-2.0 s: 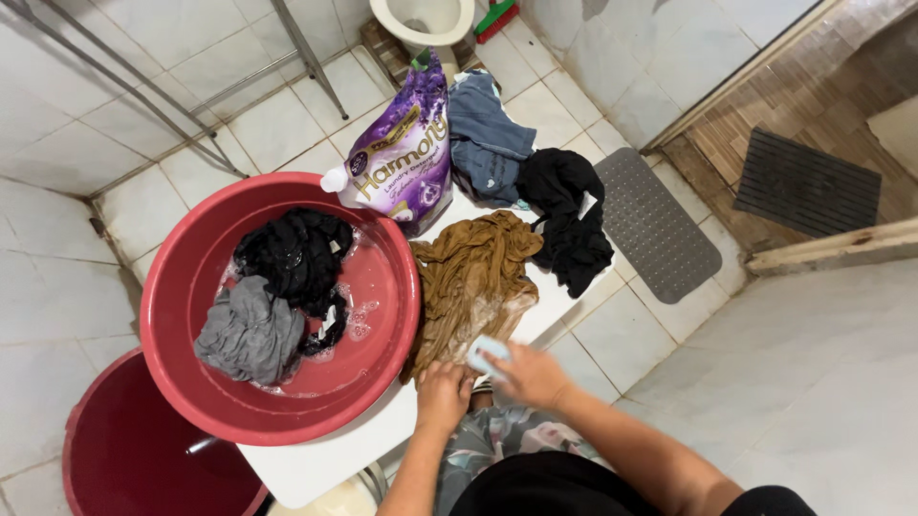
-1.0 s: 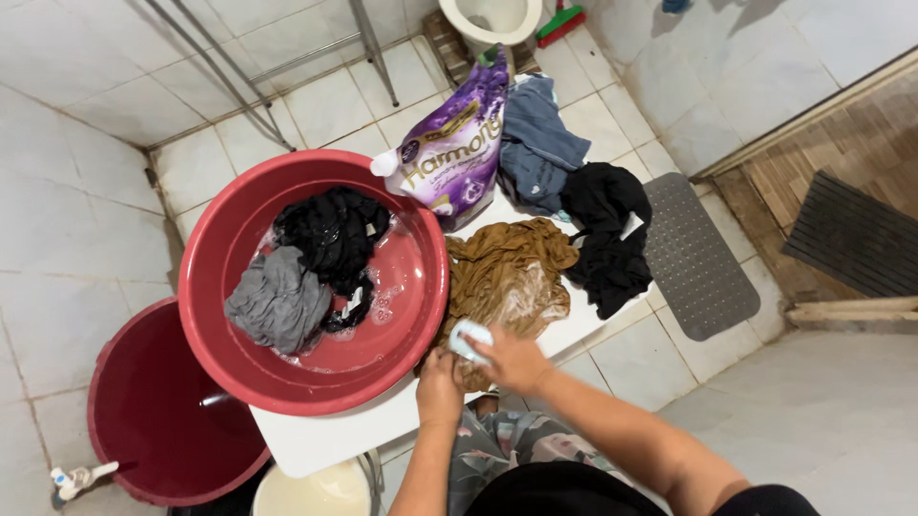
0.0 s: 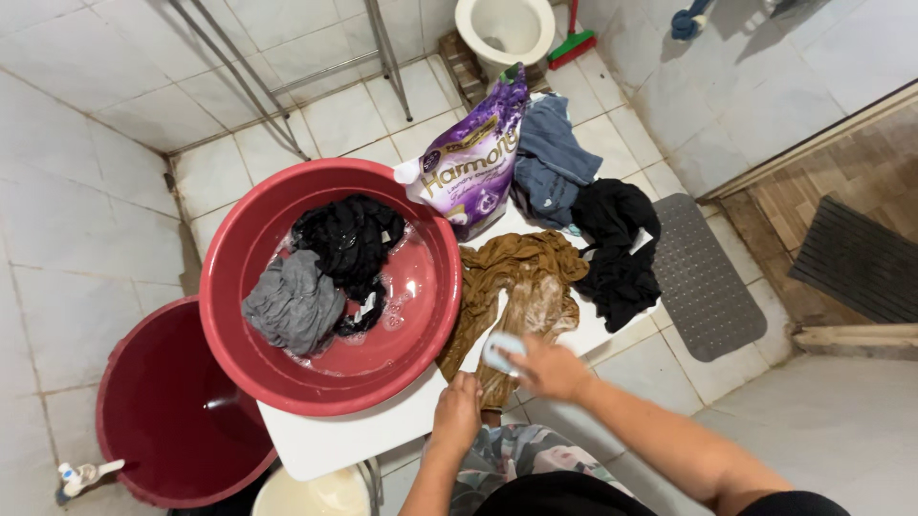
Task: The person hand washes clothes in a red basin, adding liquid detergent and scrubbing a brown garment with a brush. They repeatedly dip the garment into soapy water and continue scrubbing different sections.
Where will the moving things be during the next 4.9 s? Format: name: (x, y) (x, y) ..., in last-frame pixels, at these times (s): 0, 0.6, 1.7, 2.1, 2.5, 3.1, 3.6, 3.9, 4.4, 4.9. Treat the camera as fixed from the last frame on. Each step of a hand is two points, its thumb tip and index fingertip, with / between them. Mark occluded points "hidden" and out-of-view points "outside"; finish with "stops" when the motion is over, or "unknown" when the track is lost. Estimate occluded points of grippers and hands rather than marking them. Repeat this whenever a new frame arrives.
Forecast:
brown garment: (516, 294) (503, 306) (500, 312) (516, 304) (503, 306) (504, 305) (505, 303) (500, 305) (503, 312) (500, 304)
light blue scrub brush: (505, 353) (524, 305) (545, 314) (468, 371) (523, 323) (534, 342) (510, 359) (492, 354) (485, 354) (479, 341)
left hand: (478, 390)/(476, 384) (474, 384)/(463, 378) (421, 370)/(429, 370) (451, 382)/(448, 379) (452, 394)/(441, 390) (464, 388)/(461, 379) (464, 363)/(463, 368) (443, 369)/(442, 367) (437, 379)/(439, 378) (438, 382)/(439, 383)
right hand: (516, 374)/(499, 344) (522, 330)/(517, 305) (537, 342)/(538, 313) (472, 396)/(464, 361) (513, 348)/(521, 311) (529, 368)/(534, 334) (500, 382)/(513, 348) (492, 375)/(490, 344) (481, 382)/(479, 347) (482, 365)/(474, 335)

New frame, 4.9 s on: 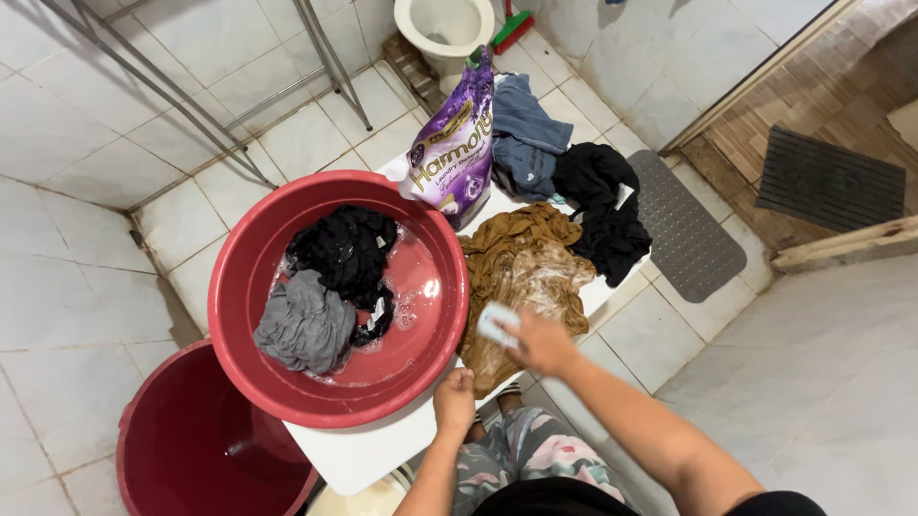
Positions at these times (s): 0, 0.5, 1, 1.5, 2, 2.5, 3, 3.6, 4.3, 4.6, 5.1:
brown garment: (522, 281) (514, 284) (497, 286) (497, 286) (497, 286) (497, 286) (515, 277) (520, 282) (530, 276) (521, 283) (520, 279)
light blue scrub brush: (501, 325) (538, 323) (520, 296) (538, 313) (538, 313) (538, 313) (529, 289) (556, 294) (504, 356) (577, 311) (544, 278)
left hand: (469, 373)/(470, 373) (461, 370)/(462, 369) (473, 392)/(471, 385) (394, 354)/(394, 350) (395, 338)/(402, 348) (496, 314)/(500, 317) (478, 350)/(456, 336) (474, 363)/(474, 361) (477, 363)/(478, 362) (471, 370)/(473, 366) (483, 374)/(485, 379)
right hand: (510, 347)/(497, 319) (531, 350)/(526, 322) (500, 299)/(505, 272) (410, 285)/(421, 283) (377, 349)/(391, 370) (482, 319)/(496, 344) (532, 319)/(540, 273) (545, 321)/(552, 282) (503, 377)/(511, 336) (570, 330)/(586, 295) (538, 305)/(533, 273)

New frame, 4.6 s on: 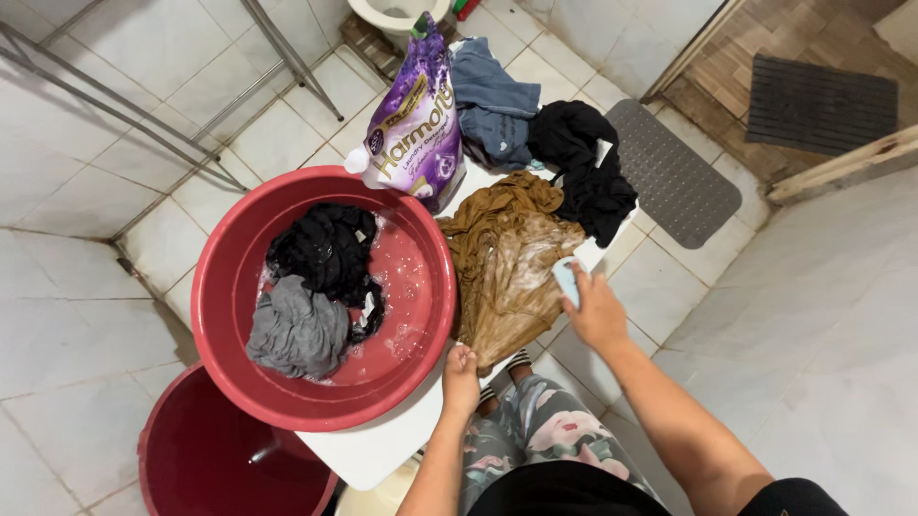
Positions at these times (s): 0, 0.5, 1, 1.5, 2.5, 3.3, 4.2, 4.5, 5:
brown garment: (508, 261) (504, 258) (507, 269) (507, 270) (525, 241) (503, 243) (528, 233) (515, 247) (515, 247)
light blue scrub brush: (568, 281) (531, 253) (515, 256) (552, 257) (590, 281) (586, 151) (509, 324) (575, 246) (569, 252)
left hand: (472, 353)/(473, 349) (483, 356)/(486, 361) (478, 358)/(482, 359) (458, 364)/(456, 360) (488, 332)/(486, 327) (427, 304)/(423, 298) (486, 358)/(486, 355) (480, 370)/(480, 360) (492, 358)/(485, 357)
right hand: (564, 301)/(575, 264) (528, 280)/(519, 249) (516, 278)/(505, 247) (549, 282)/(543, 250) (602, 279)/(569, 268) (596, 154)/(565, 140) (519, 346)/(503, 313) (569, 270)/(568, 236) (562, 272)/(560, 243)

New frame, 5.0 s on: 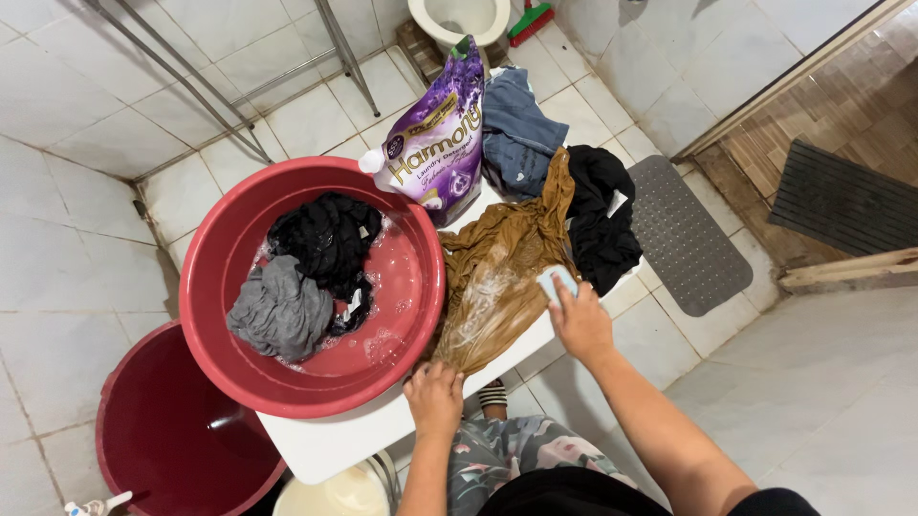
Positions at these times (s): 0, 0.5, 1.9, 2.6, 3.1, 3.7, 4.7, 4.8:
brown garment: (502, 272) (499, 280) (501, 282) (494, 279) (501, 300) (491, 311) (486, 319) (485, 317)
light blue scrub brush: (558, 287) (562, 289) (490, 316) (522, 285) (559, 308) (532, 276) (497, 260) (506, 240)
left hand: (461, 376)/(455, 374) (459, 384)/(455, 383) (490, 406)/(486, 407) (494, 308)/(481, 295) (459, 348)/(457, 348) (451, 381)/(454, 391) (464, 395)/(463, 397) (473, 389)/(473, 389)
right hand: (547, 305)/(551, 276) (557, 314)/(560, 284) (501, 344)/(483, 322) (522, 308)/(534, 263) (549, 327)/(567, 284) (525, 302)/(526, 271) (501, 282)/(485, 256) (511, 269)/(494, 238)

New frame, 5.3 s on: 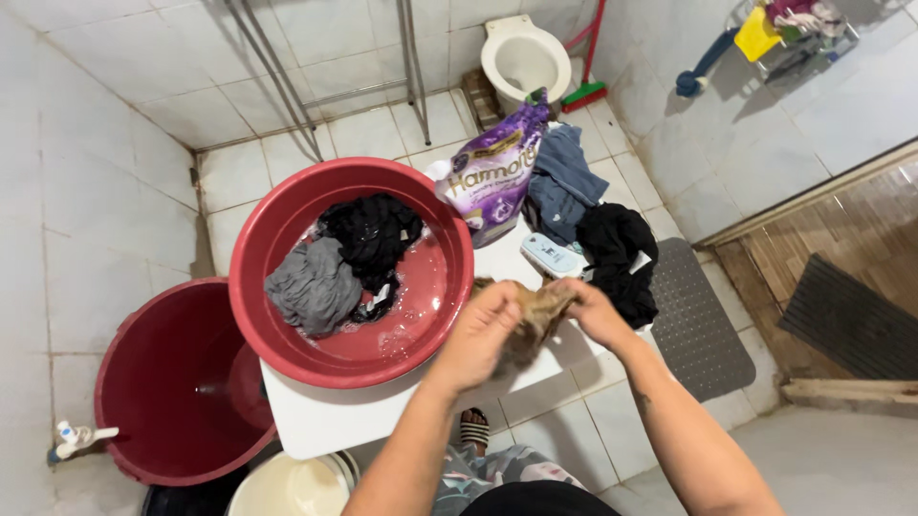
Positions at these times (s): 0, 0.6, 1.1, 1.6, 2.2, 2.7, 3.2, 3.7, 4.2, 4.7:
brown garment: (531, 315) (359, 252) (392, 274) (387, 287) (376, 299) (393, 290) (379, 285) (395, 203) (593, 117) (527, 267)
left hand: (518, 304)/(525, 312) (254, 271)/(265, 266) (384, 333)/(382, 332) (369, 317)/(380, 319) (343, 283)/(333, 277) (375, 334)/(374, 303) (354, 283)/(371, 273) (348, 208)/(373, 182) (505, 132)/(551, 71) (512, 301)/(491, 268)
right hand: (560, 308)/(549, 292) (432, 206)/(432, 202) (417, 306)/(416, 299) (385, 301)/(389, 309) (398, 261)/(405, 250) (408, 317)/(401, 297) (407, 270)/(403, 254) (483, 153)/(497, 128) (777, 30)/(808, 17) (594, 246)/(589, 236)

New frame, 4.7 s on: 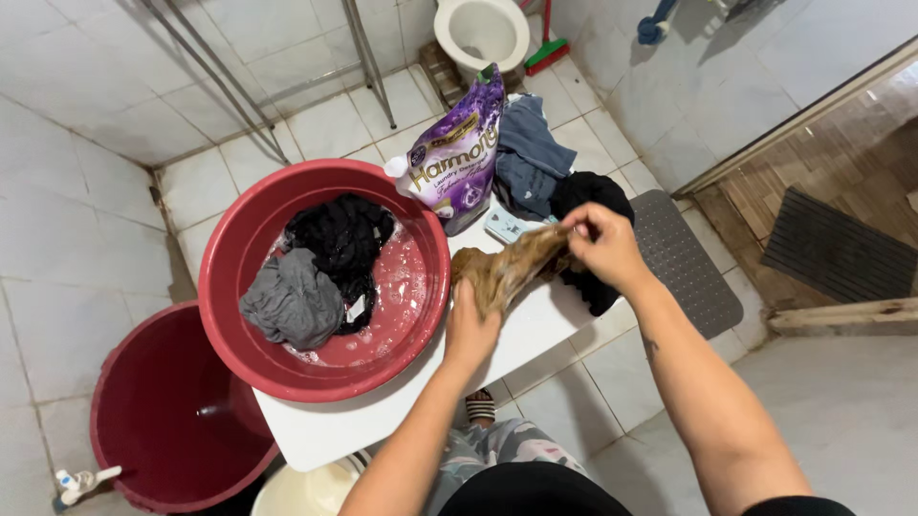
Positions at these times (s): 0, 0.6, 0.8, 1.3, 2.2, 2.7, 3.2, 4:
brown garment: (505, 269) (500, 309) (495, 315) (490, 318) (513, 304) (510, 312) (499, 326) (490, 310)
light blue scrub brush: (512, 228) (512, 228) (512, 232) (520, 264) (483, 338) (482, 344) (504, 322) (549, 329)
left hand: (494, 306)/(469, 273) (473, 341)/(467, 344) (457, 339)/(460, 330) (480, 347)/(467, 327) (468, 361)/(458, 354) (465, 380)/(462, 379) (459, 397)/(454, 394) (510, 320)/(501, 315)
right hand: (571, 240)/(565, 231) (537, 271)/(540, 256) (513, 256)/(508, 222) (517, 283)/(523, 249) (493, 363)/(477, 335) (487, 364)/(487, 351) (507, 334)/(515, 321) (552, 353)/(560, 323)

